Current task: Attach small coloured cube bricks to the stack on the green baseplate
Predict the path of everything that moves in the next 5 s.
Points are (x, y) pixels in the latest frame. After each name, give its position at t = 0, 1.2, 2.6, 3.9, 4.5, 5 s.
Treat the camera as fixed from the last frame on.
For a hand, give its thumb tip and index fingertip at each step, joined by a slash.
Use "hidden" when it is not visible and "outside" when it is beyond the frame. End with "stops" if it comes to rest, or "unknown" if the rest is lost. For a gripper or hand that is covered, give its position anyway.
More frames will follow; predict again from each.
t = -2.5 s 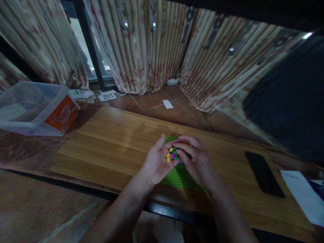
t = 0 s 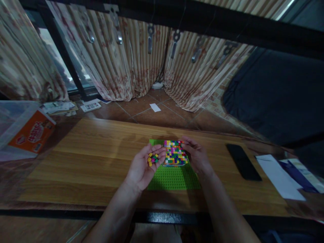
green cube brick: hidden hidden hidden (162, 161) (194, 138) (191, 139)
left hand: (152, 145)/(160, 147) (149, 141)/(165, 143) (147, 141)/(160, 143) (146, 140)/(165, 142) (145, 139)/(161, 142) (143, 142)/(153, 143)
right hand: (181, 145)/(183, 138) (163, 155)/(162, 156) (183, 145)/(184, 140) (164, 155)/(158, 156) (196, 138)/(195, 138) (191, 140)/(190, 140)

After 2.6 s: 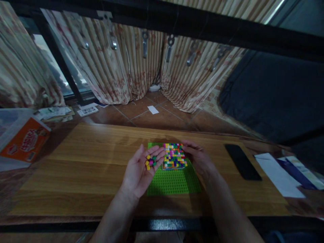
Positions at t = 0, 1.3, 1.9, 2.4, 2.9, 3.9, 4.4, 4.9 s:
green cube brick: hidden (161, 165) (193, 140) (189, 142) (173, 147) hidden hidden hidden
left hand: (145, 146)/(159, 147) (144, 144)/(163, 146) (143, 144)/(159, 146) (141, 147)/(151, 147) (141, 147)/(151, 148) (142, 147)/(152, 148) (141, 144)/(156, 146) (137, 143)/(156, 143)
right hand: (182, 148)/(183, 143) (162, 159)/(156, 160) (194, 140)/(193, 141) (190, 142)/(188, 142) (175, 150)/(173, 149) (174, 149)/(173, 149) (177, 149)/(174, 148) (155, 163)/(151, 162)

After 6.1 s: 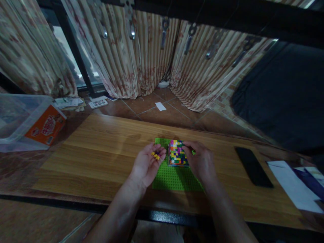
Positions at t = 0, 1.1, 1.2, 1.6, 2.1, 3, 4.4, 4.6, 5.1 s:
handful of small coloured cube bricks: (155, 156) (158, 157) (158, 158) hidden hidden (163, 159) hidden hidden hidden
purple cube brick: hidden hidden hidden (166, 148) (168, 149) (170, 152) (185, 146) hidden hidden
left hand: (153, 144)/(158, 146) (162, 147)/(165, 147) (163, 146)/(165, 147) (167, 144)/(167, 152) (169, 146)/(166, 156) (169, 144)/(170, 157) (163, 152)/(166, 146) (163, 150)/(164, 146) (165, 147)/(165, 148)
right hand: (185, 146)/(182, 144) (184, 143)/(182, 140) (184, 143)/(183, 140) (174, 149)/(169, 145) (169, 154)/(163, 150) (171, 155)/(168, 152) (185, 146)/(186, 146) (185, 146)/(187, 145) (188, 142)/(187, 143)

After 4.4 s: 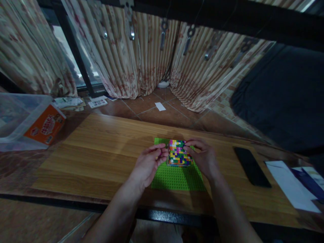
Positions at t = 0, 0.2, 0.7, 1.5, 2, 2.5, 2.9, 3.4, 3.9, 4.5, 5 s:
pink cube brick: hidden hidden hidden hidden hidden hidden hidden hidden hidden (164, 152) (174, 148)
left hand: (162, 152)/(166, 146) (162, 150)/(163, 146) (165, 147)/(164, 148) (167, 149)/(166, 150) (170, 149)/(167, 151) (165, 149)/(166, 148) (162, 152)/(164, 147) (162, 149)/(165, 146) stops
right hand: (184, 146)/(185, 146) (184, 146)/(186, 145) (187, 142)/(186, 143) (185, 142)/(185, 140) (168, 152)/(165, 149) (185, 145)/(180, 142) (192, 144)/(190, 144) (185, 146)/(186, 145) (185, 146)/(186, 140) (186, 144)/(184, 140) (169, 155)/(163, 154)

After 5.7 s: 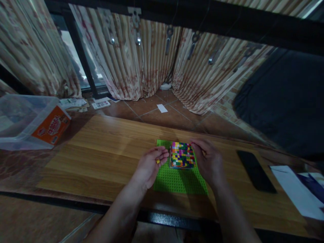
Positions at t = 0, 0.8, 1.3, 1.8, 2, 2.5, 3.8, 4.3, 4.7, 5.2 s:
pink cube brick: (191, 143) (180, 147) (180, 148) hidden hidden hidden hidden hidden hidden hidden
yellow cube brick: (157, 162) (158, 162) (159, 161) (161, 162) (163, 163) (158, 162) hidden hidden (163, 158) (162, 156)
left hand: (163, 152)/(165, 149) (164, 155)/(166, 150) (165, 153)/(167, 148) (160, 147)/(167, 148) (159, 145)/(167, 147) (165, 149)/(167, 149) (179, 155)/(180, 149) (179, 153)/(181, 151) (153, 138)/(166, 141) (151, 136)/(168, 138)
right hand: (194, 144)/(189, 141) (182, 147)/(180, 147) (182, 147)/(179, 147) (172, 154)/(167, 151) (165, 157)/(160, 155) (186, 146)/(184, 145) (180, 145)/(179, 143) (179, 144)/(177, 143) (180, 148)/(175, 146) (164, 156)/(161, 157)

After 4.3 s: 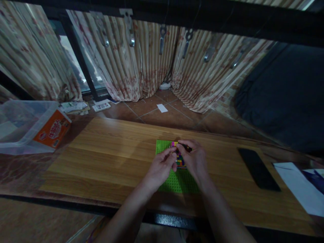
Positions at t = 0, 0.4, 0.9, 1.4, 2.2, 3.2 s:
yellow cube brick: hidden (163, 158) (162, 157) (167, 153) (175, 148) hidden
left hand: (178, 153)/(180, 150) (152, 138)/(165, 141) (149, 137)/(167, 138) (169, 149)/(171, 147) (173, 156)/(178, 147) (176, 159)/(177, 147)
right hand: (178, 144)/(177, 142) (179, 148)/(174, 146) (163, 156)/(160, 157) (181, 146)/(178, 145) (178, 147)/(174, 147) (178, 143)/(178, 142)

